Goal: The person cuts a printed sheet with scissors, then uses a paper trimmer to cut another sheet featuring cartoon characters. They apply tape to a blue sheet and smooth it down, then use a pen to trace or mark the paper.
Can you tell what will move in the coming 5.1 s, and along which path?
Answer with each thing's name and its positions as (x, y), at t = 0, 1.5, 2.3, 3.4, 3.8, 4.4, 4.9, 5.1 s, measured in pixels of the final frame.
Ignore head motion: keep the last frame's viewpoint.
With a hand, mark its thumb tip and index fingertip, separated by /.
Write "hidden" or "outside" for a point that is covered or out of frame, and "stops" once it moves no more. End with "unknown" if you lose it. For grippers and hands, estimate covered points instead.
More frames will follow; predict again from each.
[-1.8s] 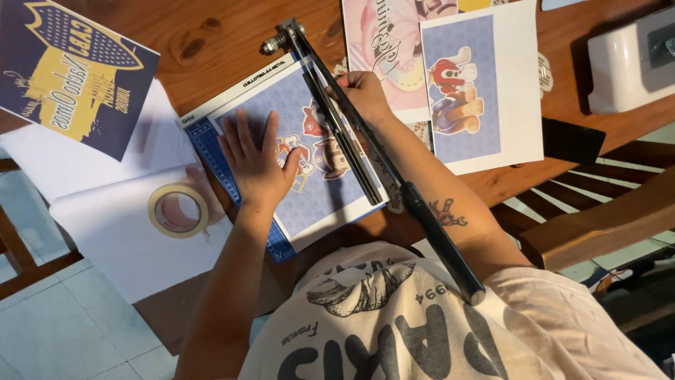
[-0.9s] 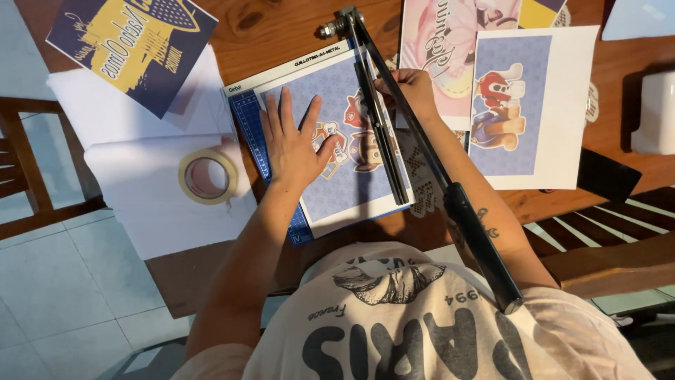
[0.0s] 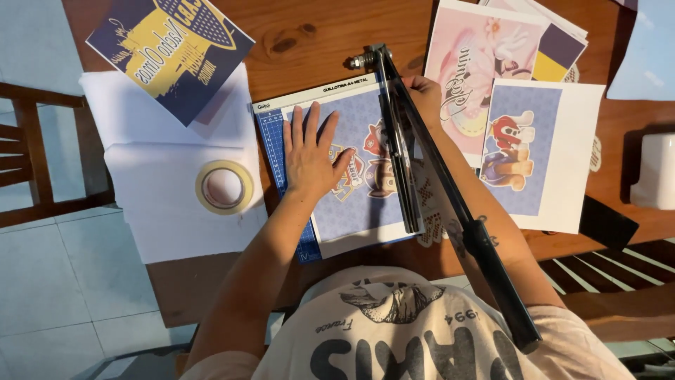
blue guillotine paper trimmer: (337, 167) (337, 167) (337, 167) (367, 210) (358, 202) (342, 172) stops
Paw Patrol sheet with logo and puppy heads: (348, 169) (355, 173) (358, 182) (358, 183) (357, 183) (359, 179) (359, 178) (365, 181)
left hand: (353, 149)/(337, 113) (361, 158)/(349, 119) stops
right hand: (398, 85)/(396, 96) (417, 187)/(417, 194) (417, 215)/(424, 220) (485, 281)/(481, 217) (463, 287)/(467, 223) (428, 274)/(440, 232) (445, 273)/(437, 249) (472, 315)/(477, 306)

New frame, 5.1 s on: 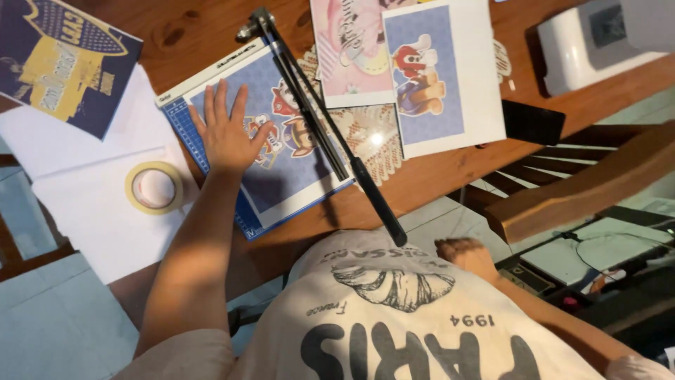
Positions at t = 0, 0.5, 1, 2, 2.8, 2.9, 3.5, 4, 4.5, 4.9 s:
blue guillotine paper trimmer: (257, 137) (251, 136) (215, 5) (221, 34) stops
Paw Patrol sheet with logo and puppy heads: (268, 137) (260, 129) outside (227, 22) stops
blue-backed sheet with puppy bodies: (444, 76) (440, 69) (372, 153) (313, 170) (313, 181) stops
roll of masking tape: (154, 187) (154, 187) (154, 187) (154, 187) (246, 185) (269, 192) (321, 226) (331, 247) (332, 257) (335, 267)
stack of prints with pink Minnie Mouse sheet on top: (354, 42) (354, 42) (354, 42) outside outside stops
left hand: (271, 121)/(243, 86) (315, 197)/(315, 177) (283, 85)/(283, 56) (305, 217)/(301, 192) (290, 206)/(272, 198) (316, 216)/(298, 206) (355, 227)/(342, 221) (362, 239)/(350, 225) (366, 245)/(350, 225) (369, 248)/(352, 229)
right hand: (431, 247)/(435, 237) (420, 152)/(417, 121) (440, 209)/(424, 202) (379, 61)/(373, 54) (309, 191)/(301, 149) (310, 213)/(299, 163) (370, 237)/(365, 243) (384, 249)/(377, 256) stops

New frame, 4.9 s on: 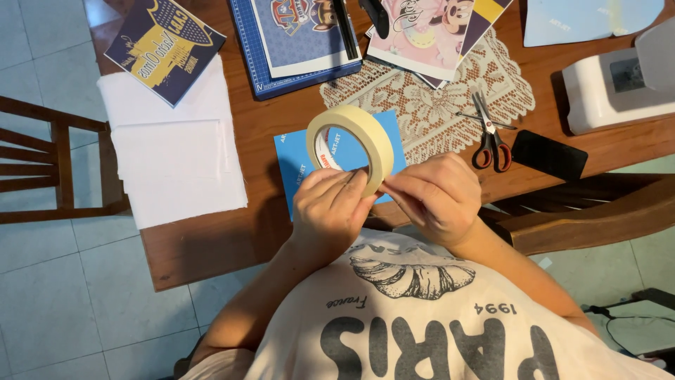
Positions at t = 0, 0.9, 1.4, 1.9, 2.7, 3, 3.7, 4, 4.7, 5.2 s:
roll of masking tape: (349, 151) (348, 170) (307, 187) (271, 147) (208, 144) stops
strip of masking tape: hidden hidden (387, 146) (341, 126) (408, 149) (392, 155) (371, 100) (345, 109) (333, 123) (333, 123)
left hand: (379, 189)/(367, 171) (371, 195)/(361, 184) (319, 191)/(309, 205) (280, 142)/(277, 160) (315, 167)/(298, 131) (359, 188)/(355, 179) (287, 130)/(292, 132) (281, 125)/(283, 131) (284, 137)/(282, 143) (285, 139)/(282, 144)
right hand: (388, 175)/(386, 176) (371, 183)/(371, 169) (448, 99)/(448, 107) (396, 106)/(403, 110) (413, 154)/(422, 152) (437, 136)/(445, 132) (458, 88)/(471, 88) (410, 91)/(422, 92) (381, 110)/(386, 111) (381, 111)/(386, 111)

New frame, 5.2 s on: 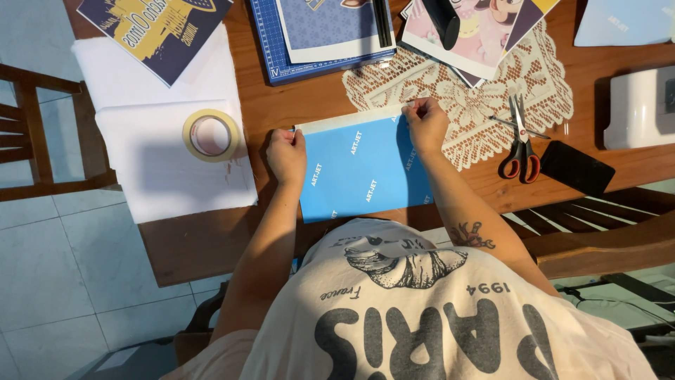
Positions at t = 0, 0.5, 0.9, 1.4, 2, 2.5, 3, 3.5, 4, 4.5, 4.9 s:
blue-backed sheet with puppy bodies: (364, 168) (364, 168) (364, 168) (364, 168) (364, 168) (364, 168) (364, 168) (358, 168) (367, 171) (372, 175) (348, 150)
strip of masking tape: (352, 118) (352, 119) (352, 119) (352, 118) (352, 118) (350, 125) (352, 121) (356, 119) (362, 125) (387, 124) (440, 132)
left hand: (298, 134)/(294, 139) (298, 134)/(295, 139) (298, 134)/(295, 138) (298, 133)/(295, 139) (298, 133)/(295, 138) (340, 145)/(330, 121) (319, 158)/(285, 135) (357, 197)/(336, 164) (371, 199)/(378, 190) (340, 207)/(349, 194) (295, 175)/(300, 171)
right hand: (406, 108)/(412, 109) (407, 108)/(412, 109) (407, 108)/(412, 109) (406, 109)/(411, 110) (404, 110)/(411, 110) (371, 131)/(369, 113) (399, 142)/(418, 121) (410, 158)/(427, 154) (418, 151)/(419, 157) (416, 145)/(425, 168) (423, 160)/(440, 122)

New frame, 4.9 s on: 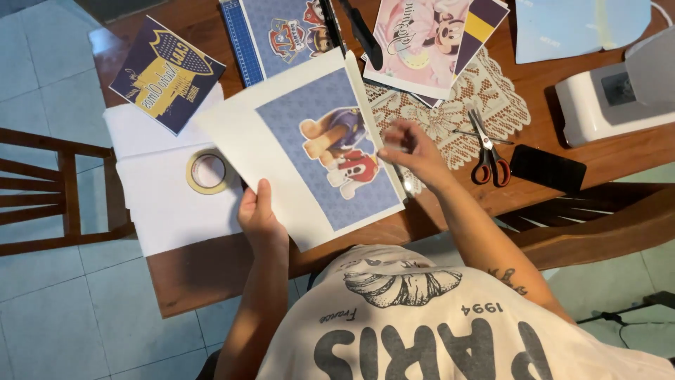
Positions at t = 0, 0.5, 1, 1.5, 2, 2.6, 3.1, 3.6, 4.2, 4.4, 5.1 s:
blue guillotine paper trimmer: (283, 42) (283, 42) (283, 42) (269, 8) (262, 1) (268, 7) (277, 20) (292, 68) stops
Paw Patrol sheet with logo and puppy heads: (293, 36) (293, 36) (294, 33) (282, 17) (276, 10) (279, 19) (239, 18) (262, 29) (456, 140) (480, 146) (434, 149)
blue-backed sheet with puppy bodies: (306, 150) (350, 171) (350, 171) (350, 171) (350, 171) (350, 171) (350, 171) (350, 164) (354, 170) (341, 174) (323, 186)
strip of masking tape: (373, 121) (391, 152) (393, 159) (393, 159) (393, 159) (393, 159) (393, 159) (393, 137) (384, 151) (387, 163) (364, 168)
left hand: (263, 176)/(270, 175) (305, 174)/(293, 165) (283, 84)/(261, 90) (268, 75)/(265, 85) (265, 71)/(261, 83) (257, 77)/(258, 86) (231, 85)/(235, 93) (226, 153)/(225, 155) (364, 190)/(361, 159) (351, 203)/(347, 175) (335, 208)/(331, 170)
right hand: (378, 157)/(391, 125) (394, 184)/(399, 167) (390, 137)/(402, 116) (349, 38)/(349, 12) outside outside (348, 4)/outside (319, 143)/(310, 111) (496, 162)/(498, 159) (513, 168)/(516, 164) (476, 164)/(477, 157)

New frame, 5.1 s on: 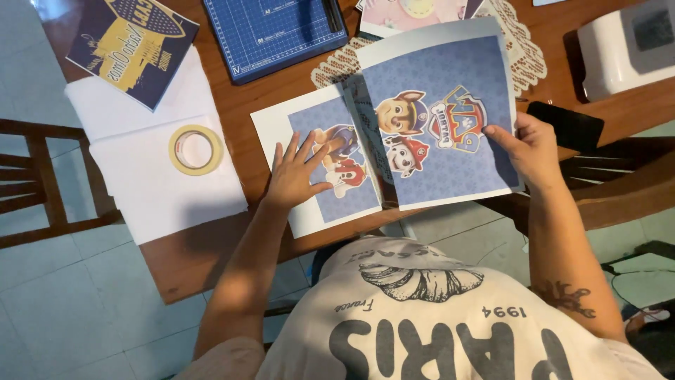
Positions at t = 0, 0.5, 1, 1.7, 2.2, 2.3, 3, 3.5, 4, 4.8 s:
Paw Patrol sheet with logo and puppy heads: (443, 116) (435, 124) (374, 104) (351, 103) (340, 77) (339, 76) (335, 82) stops
blue-backed sheet with puppy bodies: (319, 160) (342, 182) (349, 176) stops
strip of masking tape: (361, 137) (322, 133) hidden hidden hidden hidden hidden hidden hidden hidden
left hand: (333, 184)/(327, 143) (357, 186)/(320, 148) (292, 161)/(292, 167) (305, 143)/(295, 153) (293, 138)/(285, 135) (294, 138)/(288, 136) (296, 140)/(290, 146) stops
right hand: (487, 130)/(489, 121) (480, 123)/(480, 120) (464, 101)/(487, 57) (402, 142)/(407, 141) (399, 117)/(405, 116) (397, 116)/(404, 113) (392, 123)/(400, 121) stops

